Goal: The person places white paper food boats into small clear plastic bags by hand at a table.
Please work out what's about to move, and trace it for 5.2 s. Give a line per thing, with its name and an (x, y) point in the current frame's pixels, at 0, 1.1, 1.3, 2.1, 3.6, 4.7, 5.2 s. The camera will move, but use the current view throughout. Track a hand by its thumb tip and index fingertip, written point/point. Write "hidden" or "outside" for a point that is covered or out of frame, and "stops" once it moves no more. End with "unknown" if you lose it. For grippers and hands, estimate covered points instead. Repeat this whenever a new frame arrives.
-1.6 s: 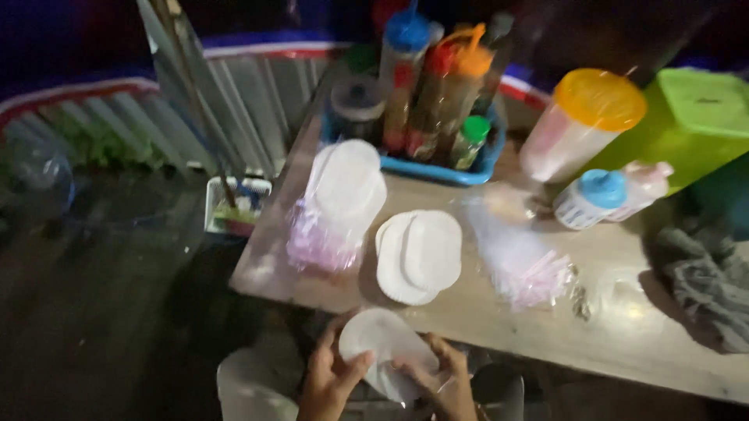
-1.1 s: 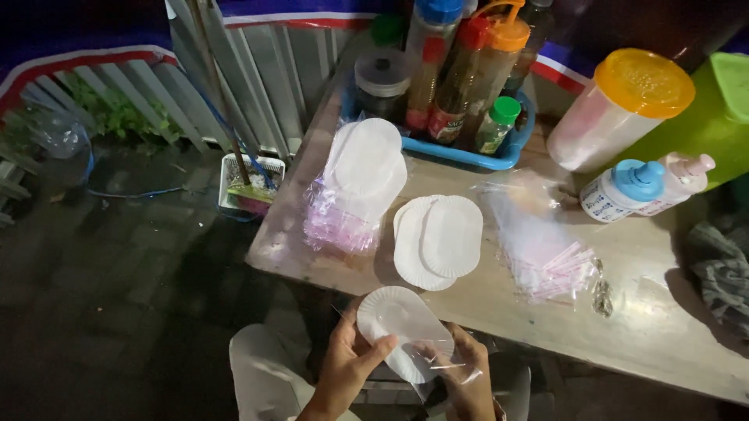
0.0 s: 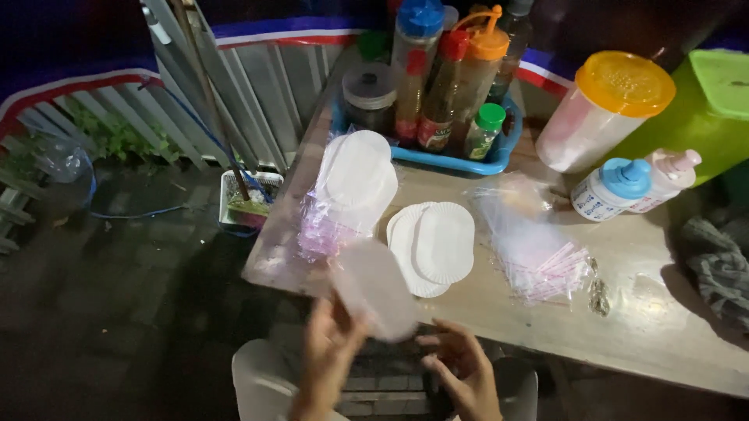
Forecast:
white paper food boat: (374, 290) (357, 174) stops
clear plastic bag: (378, 297) (350, 192) stops
white paper food boat: (444, 242) (444, 242) (444, 242) (444, 242) (427, 396) (426, 375) (423, 362)
clear plastic bag: hidden hidden (527, 235) (401, 356) (350, 317) (377, 341) (390, 346)
left hand: (370, 315)/(355, 286) (375, 210)/(369, 167) (367, 242)/(357, 185) (396, 356)/(411, 340) (379, 345)/(362, 319) (405, 370)/(399, 340) (409, 370)/(399, 339)
right hand: (428, 359)/(437, 329) (542, 273)/(552, 243) (530, 277)/(541, 249) (439, 348)/(439, 317) (471, 406)/(466, 401) (441, 362)/(450, 369) (436, 365)/(443, 362)

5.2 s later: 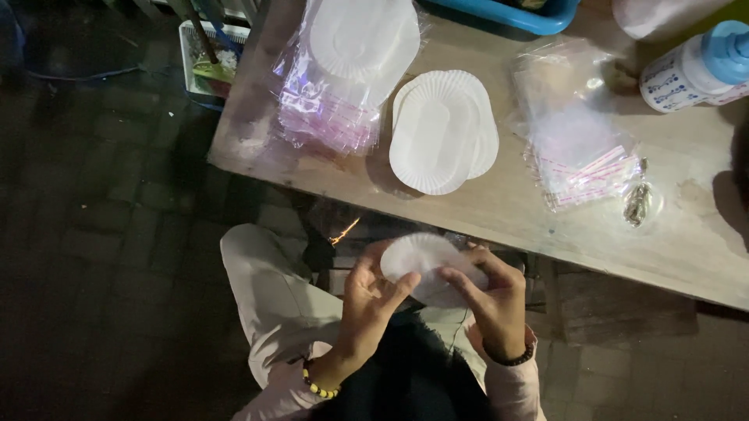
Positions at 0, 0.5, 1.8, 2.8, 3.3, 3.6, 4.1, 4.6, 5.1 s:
white paper food boat: (431, 269) (426, 273) (413, 264) (329, 12) (369, 8) stops
clear plastic bag: (392, 248) (397, 257) (408, 261) (332, 39) (358, 37) stops
clear plastic bag: hidden hidden hidden hidden hidden (580, 128) (575, 145) (392, 237) (329, 217)
left hand: (413, 276)/(403, 242) (400, 269)/(391, 240) (415, 277)/(417, 273) (305, 95)/(274, 33) (339, 36)/(352, 3) (345, 62)/(355, 23) (425, 275)/(444, 257) (396, 262)/(410, 246) (352, 258)/(353, 242)
right hand: (443, 270)/(450, 267) (437, 278)/(443, 263) (447, 271)/(465, 282) (461, 271)/(464, 242) (498, 266)/(495, 250) (567, 189)/(585, 153) (597, 209)/(593, 205) (463, 280)/(467, 255) (442, 159)/(471, 177)

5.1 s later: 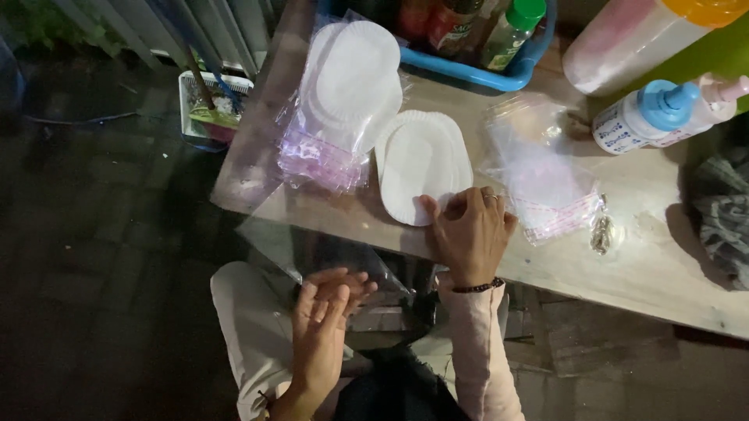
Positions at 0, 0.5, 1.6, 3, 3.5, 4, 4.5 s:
white paper food boat: (419, 172) (468, 161) (479, 158) (407, 284) (418, 279) (424, 299) (421, 297)
clear plastic bag: (322, 251) (347, 251) (350, 252) (357, 246) (385, 261) (389, 280) (388, 278)
left hand: (344, 291)/(345, 275) (360, 283)/(355, 269) (364, 278)/(358, 266) (367, 259)/(357, 245) (387, 276)/(380, 256) (371, 276)/(370, 248) (389, 293)/(373, 252)
right hand: (424, 198)/(451, 214) (480, 192)/(480, 201) (512, 180)/(511, 180) (445, 278)/(448, 274) (432, 276)/(435, 255) (433, 285)/(429, 281) (429, 282)/(441, 287)

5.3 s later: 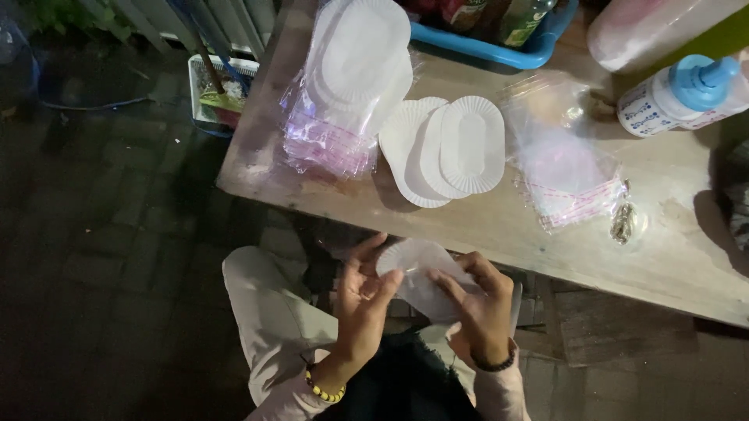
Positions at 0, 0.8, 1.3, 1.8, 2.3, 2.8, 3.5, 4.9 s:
white paper food boat: (426, 278) (420, 263) (424, 266) (419, 260) (414, 253) (416, 237) (362, 42) (361, 48)
clear plastic bag: (400, 264) (411, 259) (411, 260) (412, 258) (412, 253) (419, 242) (350, 71) (348, 77)
left hand: (395, 275)/(382, 238) (399, 275)/(377, 233) (409, 287)/(385, 233) (409, 284)/(395, 254) (416, 290)/(401, 259) (420, 291)/(409, 250) (319, 63)/(320, 4) (439, 292)/(468, 266)
right hand: (430, 274)/(448, 277) (444, 266)/(444, 266) (435, 275)/(437, 270) (436, 272)/(442, 273) (442, 274)/(456, 288) (444, 268)/(457, 285) (456, 286)/(449, 262) (528, 304)/(523, 292)

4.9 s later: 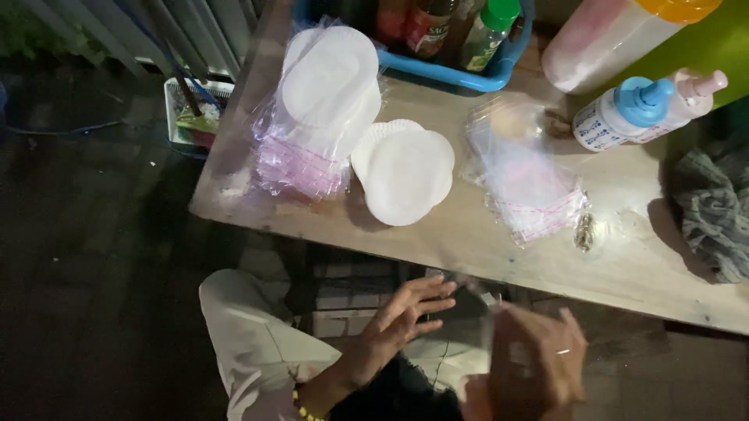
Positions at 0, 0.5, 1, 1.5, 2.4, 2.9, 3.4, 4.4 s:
white paper food boat: (410, 177) (410, 177) (412, 147) (447, 162) (396, 303) (392, 308) (383, 295) (399, 311)
clear plastic bag: (462, 316) (335, 293) (307, 277) (321, 268) (331, 261) (339, 264) (345, 264) (365, 280)
left hand: (412, 306)/(441, 280) (332, 293)/(336, 273) (319, 302)/(306, 262) (343, 280)/(324, 249) (356, 275)/(332, 241) (352, 277)/(329, 240) (360, 283)/(336, 245) (348, 289)/(346, 237)
right hand: (498, 314)/(494, 302) (443, 226)/(458, 222) (425, 174)/(454, 146) (482, 173)/(489, 170) (440, 297)/(439, 286) (432, 293)/(426, 283) (422, 283)/(419, 275) (408, 293)/(411, 293)

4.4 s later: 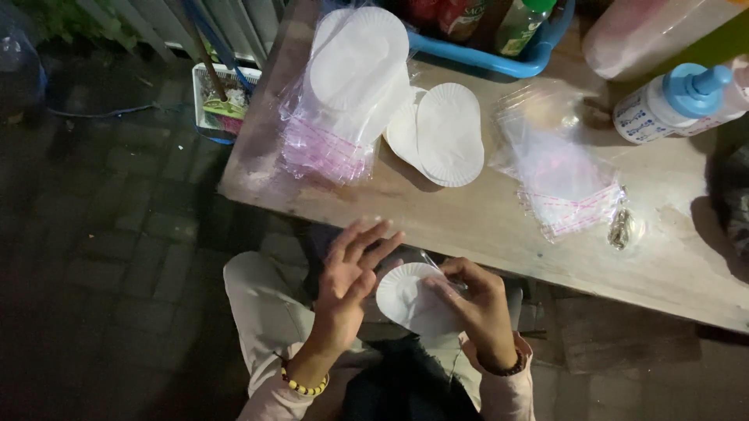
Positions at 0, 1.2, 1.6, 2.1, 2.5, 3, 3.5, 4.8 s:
white paper food boat: (421, 298) (419, 279) (417, 271) (414, 277) (413, 278) (415, 275) (412, 275) (411, 246)
clear plastic bag: (386, 267) (389, 257) (390, 252) (391, 256) (393, 260) (403, 267) (413, 278) (417, 257)
left hand: (369, 274)/(369, 222) (398, 283)/(366, 220) (398, 279)/(359, 221) (379, 270)/(352, 212) (382, 269)/(359, 220) (391, 276)/(371, 228) (399, 287)/(386, 246) (384, 277)/(376, 255)
right hand: (429, 282)/(432, 282) (417, 281)/(428, 268) (411, 278)/(428, 275) (417, 279)/(433, 281) (427, 280)/(439, 294) (437, 285)/(444, 286) (438, 296)/(448, 299) (454, 285)/(452, 284)

